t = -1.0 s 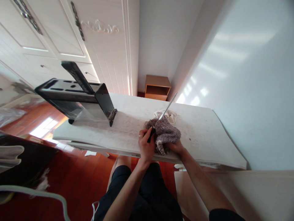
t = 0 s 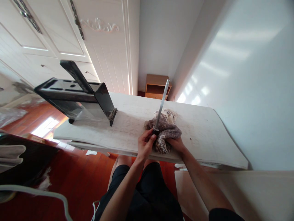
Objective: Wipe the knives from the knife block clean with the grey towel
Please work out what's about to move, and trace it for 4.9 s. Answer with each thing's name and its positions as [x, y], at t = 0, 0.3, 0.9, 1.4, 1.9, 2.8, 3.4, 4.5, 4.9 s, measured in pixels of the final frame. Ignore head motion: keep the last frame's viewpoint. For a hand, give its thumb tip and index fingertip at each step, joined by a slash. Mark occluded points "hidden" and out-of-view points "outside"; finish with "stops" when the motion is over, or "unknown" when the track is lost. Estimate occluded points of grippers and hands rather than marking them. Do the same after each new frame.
black-handled honing steel: [160, 111] [157, 109] [161, 109] [160, 109] [149, 114] [143, 110] [147, 105] [158, 102] [180, 119]
grey patterned towel: [164, 131] [163, 131] [165, 130] [166, 131] [164, 133] [162, 130] [170, 129] [172, 130] [172, 131]
left hand: [156, 135]/[155, 129] [155, 134]/[155, 129] [160, 132]/[159, 131] [153, 125]/[151, 118] [158, 121]/[156, 119] [149, 111]/[146, 110] [164, 111]/[156, 104] [157, 126]/[152, 110] [162, 132]/[162, 122]
right hand: [163, 137]/[163, 134] [162, 137]/[160, 134] [160, 139]/[159, 132] [163, 135]/[163, 129] [160, 139]/[158, 127] [162, 135]/[161, 126] [170, 130]/[172, 124] [182, 123]/[174, 122] [176, 130]/[172, 127]

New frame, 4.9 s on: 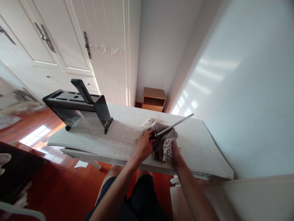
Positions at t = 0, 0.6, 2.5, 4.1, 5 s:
black-handled honing steel: [169, 128] [165, 136] [157, 139] [149, 137] [146, 134]
left hand: [153, 140]/[153, 131] [152, 140]/[150, 138] [144, 139]/[142, 145] [127, 134]/[125, 142] [124, 135]/[122, 131]

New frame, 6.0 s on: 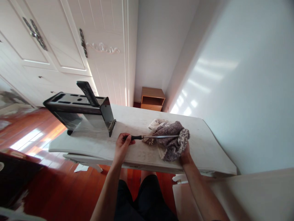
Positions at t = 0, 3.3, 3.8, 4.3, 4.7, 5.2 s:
black-handled honing steel: [152, 137] [16, 49] [27, 54] [37, 66] [40, 69] [64, 86]
grey patterned towel: [169, 138] hidden hidden hidden [123, 138] [124, 137]
left hand: [132, 136]/[129, 135] outside outside [18, 5]/outside [25, 14]/outside [62, 53]/[61, 46]

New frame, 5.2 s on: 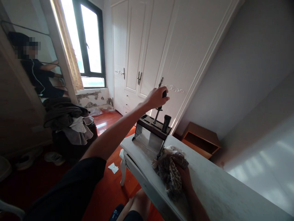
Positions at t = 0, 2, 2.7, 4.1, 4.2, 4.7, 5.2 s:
black-handled honing steel: [158, 113] [155, 120] stops
grey patterned towel: [171, 168] [175, 169] [191, 186] outside outside [226, 215] [192, 184]
left hand: [168, 98]/[167, 94] [166, 148]/[168, 145] [190, 211]/[181, 170] unknown
right hand: [174, 161]/[173, 157] [173, 163]/[174, 156] [190, 183]/[190, 176] outside/[237, 213] outside/[238, 214] [238, 205]/[237, 202] [209, 195]/[211, 178]

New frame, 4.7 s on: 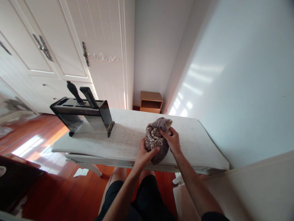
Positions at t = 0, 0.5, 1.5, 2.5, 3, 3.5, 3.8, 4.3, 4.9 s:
grey patterned towel: [157, 140] [139, 137] [150, 141] [155, 125] [170, 125] [173, 136] [164, 137] [169, 114] [199, 120]
left hand: [156, 146]/[150, 138] [133, 142]/[130, 137] [139, 140]/[132, 128] [141, 136]/[146, 151] [150, 132]/[153, 133] unknown
right hand: [160, 131]/[162, 129] [149, 136]/[150, 125] [164, 141]/[160, 132] [179, 106]/[162, 105] [197, 112]/[176, 106] [205, 114]/[185, 117] [182, 129]/[179, 127] [209, 110]/[209, 109] [266, 111]/[281, 109]

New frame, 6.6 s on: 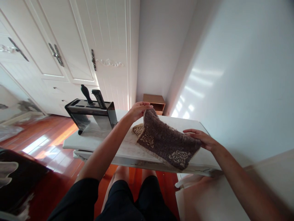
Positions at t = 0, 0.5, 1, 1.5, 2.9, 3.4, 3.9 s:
grey patterned towel: [168, 140] [164, 142] [175, 133] [191, 117] [188, 124] [189, 121] [180, 123]
left hand: [152, 107]/[150, 105] [147, 114]/[147, 111] [147, 109]/[147, 103] [149, 86]/[155, 88] [161, 97]/[164, 88] [152, 94]/[160, 93] [145, 98]/[151, 99]
right hand: [186, 135]/[184, 133] [189, 134]/[188, 130] [207, 119]/[210, 114] [243, 104]/[260, 94] [232, 111]/[227, 105] [231, 106]/[233, 100] [228, 107]/[221, 104]

